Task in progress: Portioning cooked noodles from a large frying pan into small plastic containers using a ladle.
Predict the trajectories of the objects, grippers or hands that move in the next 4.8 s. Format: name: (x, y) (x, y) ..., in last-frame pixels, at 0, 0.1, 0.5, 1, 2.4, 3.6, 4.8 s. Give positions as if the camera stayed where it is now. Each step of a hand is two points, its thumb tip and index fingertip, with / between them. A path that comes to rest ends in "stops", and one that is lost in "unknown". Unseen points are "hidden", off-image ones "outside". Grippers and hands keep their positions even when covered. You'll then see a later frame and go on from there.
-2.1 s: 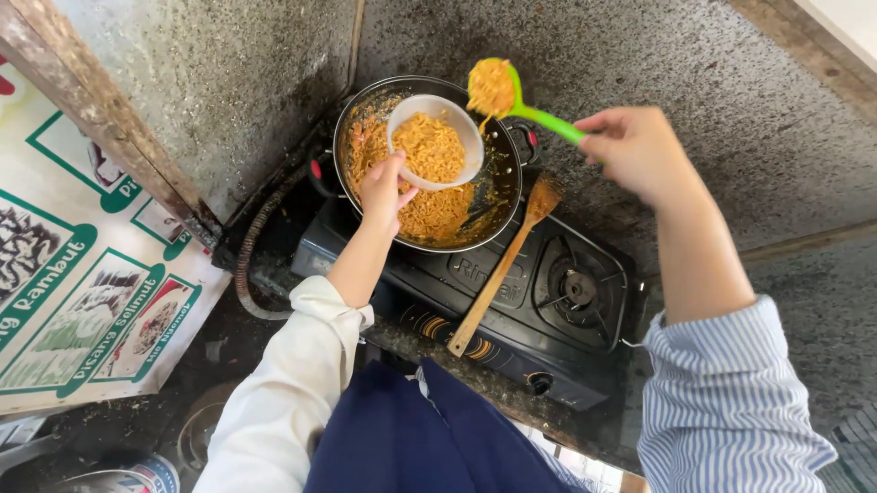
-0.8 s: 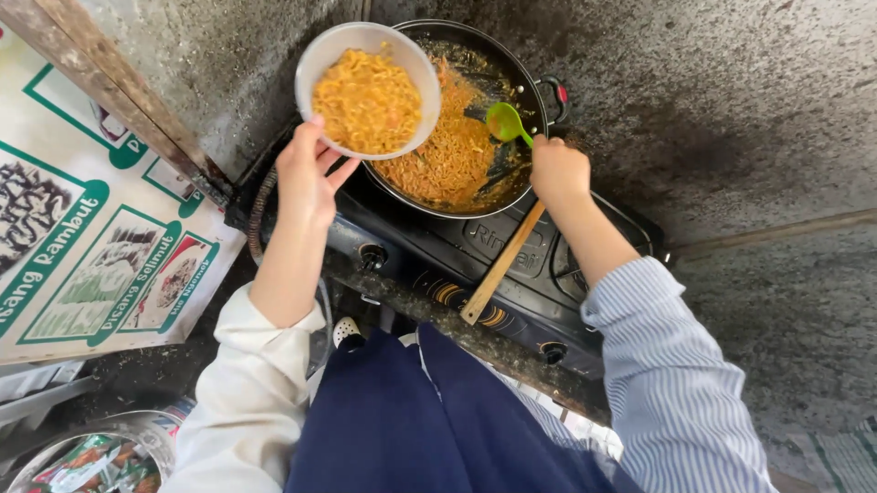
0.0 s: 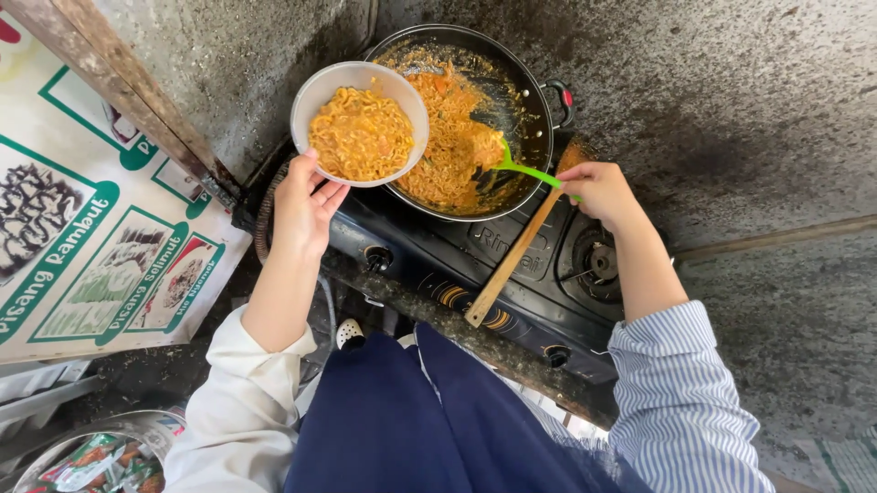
green plastic ladle: (513, 166) (522, 160) (567, 113) (601, 65) (564, 117) hidden hidden
clear round plastic container: (359, 123) (370, 121) (399, 119) (419, 122) (427, 131) outside outside
left hand: (315, 145)/(322, 156) (327, 144)/(331, 154) (371, 145)/(364, 140) (398, 151)/(372, 140) (396, 150)/(383, 146) outside outside
right hand: (567, 186)/(561, 177) (574, 180)/(571, 171) (622, 139)/(618, 128) (663, 94)/(654, 91) (604, 165)/(602, 149) outside outside

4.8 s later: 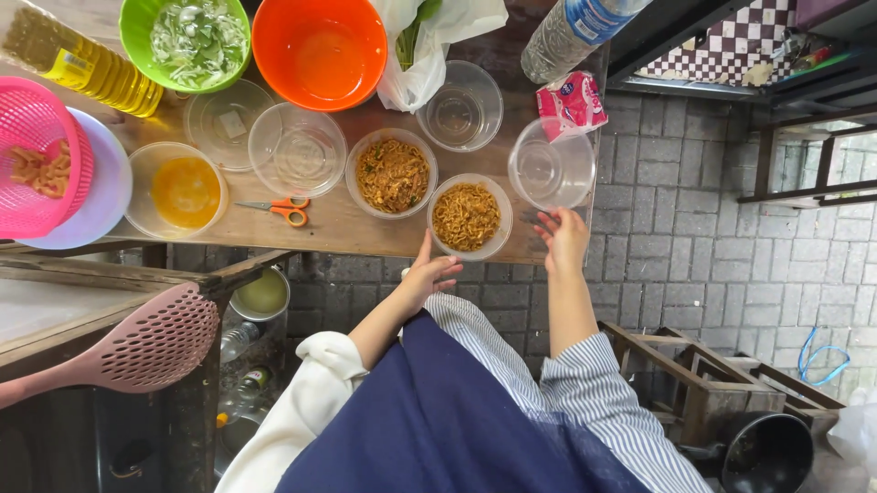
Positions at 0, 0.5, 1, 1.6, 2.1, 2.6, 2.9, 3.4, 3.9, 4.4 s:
clear round plastic container: (551, 163) (463, 169) outside outside outside outside outside outside outside outside
left hand: (456, 260)/(427, 231) (383, 249)/(350, 211) outside outside outside outside outside outside outside outside
right hand: (560, 209)/(556, 213) (508, 225)/(504, 235) (190, 468)/(199, 461) outside outside outside outside outside outside outside

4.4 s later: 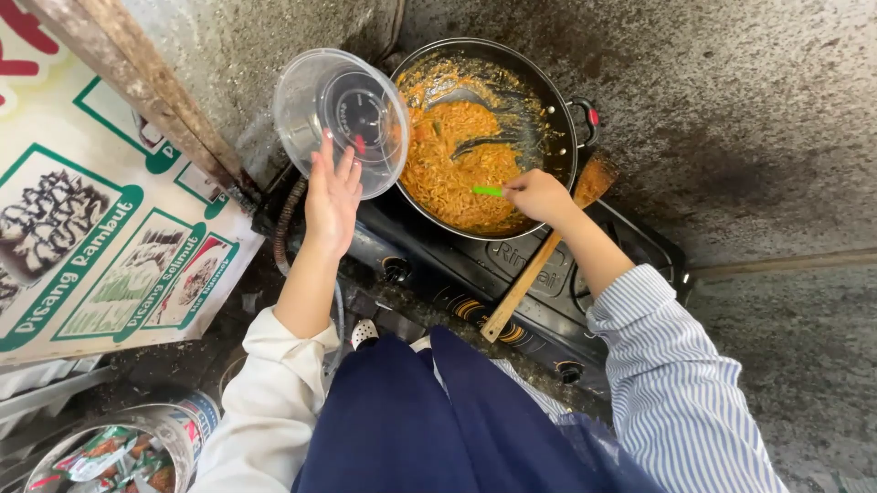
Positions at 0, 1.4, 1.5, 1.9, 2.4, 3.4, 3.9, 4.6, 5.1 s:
green plastic ladle: (485, 190) (505, 183) (486, 203) (478, 179) (515, 150) (658, 47) (658, 23) (568, 86) (609, 127)
clear round plastic container: (341, 123) (347, 117) (345, 115) (354, 116) (347, 124) (406, 104) (494, 111) (515, 94) (528, 97)
left hand: (310, 152)/(324, 133) (303, 145)/(320, 126) (303, 144)/(320, 127) (309, 140)/(325, 123) (267, 133)/(309, 133) (403, 113)/(371, 104) (462, 109)/(463, 117) (460, 91)/(467, 93) (470, 91)/(471, 105)
right hand: (502, 196)/(499, 191) (526, 197)/(530, 195) (509, 209)/(510, 206) (507, 192)/(505, 189) (557, 168)/(556, 162) (731, 58)/(718, 68) (738, 25)/(725, 35) (655, 111)/(629, 98) (708, 165)/(671, 164)

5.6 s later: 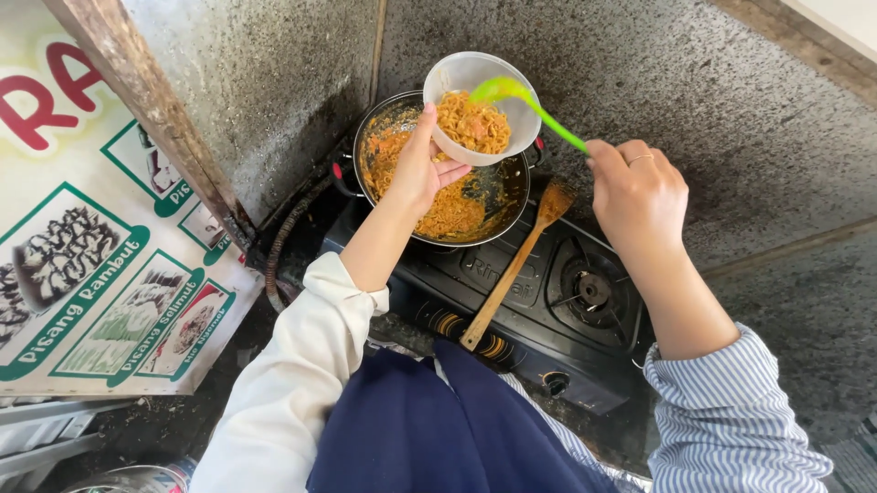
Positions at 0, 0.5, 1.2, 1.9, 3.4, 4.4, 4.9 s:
green plastic ladle: (534, 107) (517, 177) (460, 213) (532, 108) (505, 120) (440, 207) (456, 199)
clear round plastic container: (481, 108) (392, 144) (297, 230) (386, 163) (466, 128) (302, 233) (325, 225)
left hand: (431, 100)/(433, 119) (352, 156)/(361, 161) (255, 256)/(271, 253) (370, 195)/(365, 193) (445, 147)/(438, 160) (289, 275)/(288, 277) (305, 268)/(309, 268)
right hand: (600, 154)/(594, 155) (554, 194)/(556, 184) (490, 219)/(490, 216) (587, 121)/(585, 115) (577, 138)/(565, 144) (459, 210)/(461, 210) (484, 210)/(485, 204)

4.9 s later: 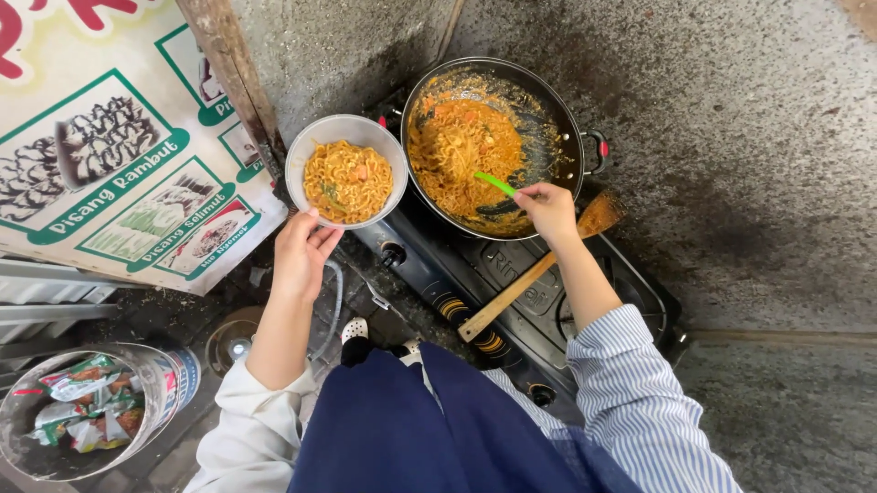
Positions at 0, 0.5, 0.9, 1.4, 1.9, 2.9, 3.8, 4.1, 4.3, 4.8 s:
green plastic ladle: (491, 179) (514, 175) (525, 167) (553, 151) (577, 145) (610, 114) (707, 26) outside outside (674, 51)
clear round plastic container: (347, 171) (372, 165) (388, 171) (395, 139) (418, 123) (443, 123) (450, 134) (462, 141) (477, 140) (533, 114)
left hand: (315, 209)/(320, 209) (339, 201)/(342, 197) (355, 202)/(357, 200) (366, 176)/(365, 175) (388, 158)/(384, 158) (414, 151)/(408, 149) (422, 160)/(421, 155) (437, 162)/(432, 160) (455, 158)/(445, 157) (503, 125)/(494, 126)
right hand: (516, 199)/(519, 193) (541, 195)/(543, 190) (555, 192)/(556, 186) (589, 179)/(590, 173) (616, 171)/(616, 163) (658, 145)/(658, 137) (777, 58)/(776, 60) outside outside (752, 66)/(754, 73)

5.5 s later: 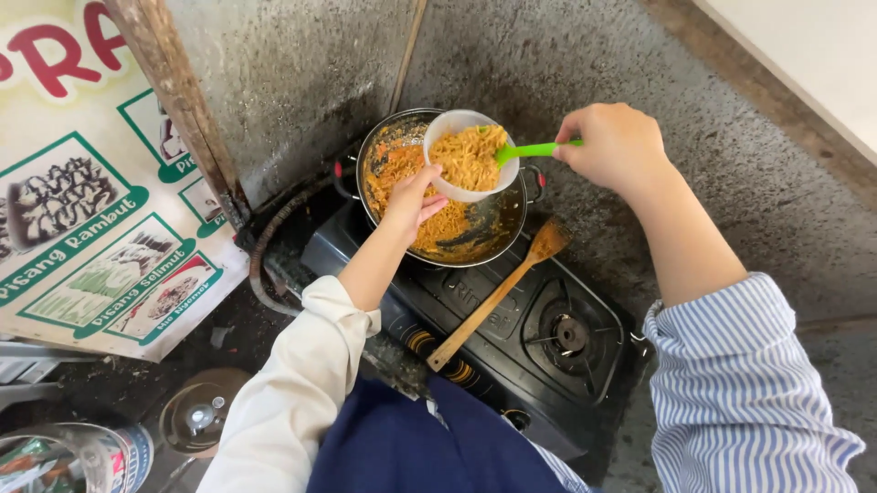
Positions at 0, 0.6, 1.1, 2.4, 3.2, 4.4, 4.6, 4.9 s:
green plastic ladle: (518, 152) (540, 142) (566, 112) (564, 108) (493, 189) (497, 167) (518, 155) (533, 135)
clear round plastic container: (470, 155) (476, 158) (468, 169) (383, 175) (293, 241) (396, 195) (411, 190) (433, 181)
left hand: (444, 162)/(433, 173) (443, 172)/(445, 176) (439, 183)/(439, 185) (355, 196)/(350, 198) (240, 278)/(265, 272) (352, 197)/(360, 211) (374, 186)/(375, 202) (399, 172)/(395, 189)
right hand: (559, 151)/(563, 151) (586, 144)/(595, 146) (629, 118)/(634, 118) (600, 129)/(610, 125) (520, 217)/(517, 210) (529, 198)/(529, 188) (550, 188)/(550, 179) (569, 173)/(569, 162)

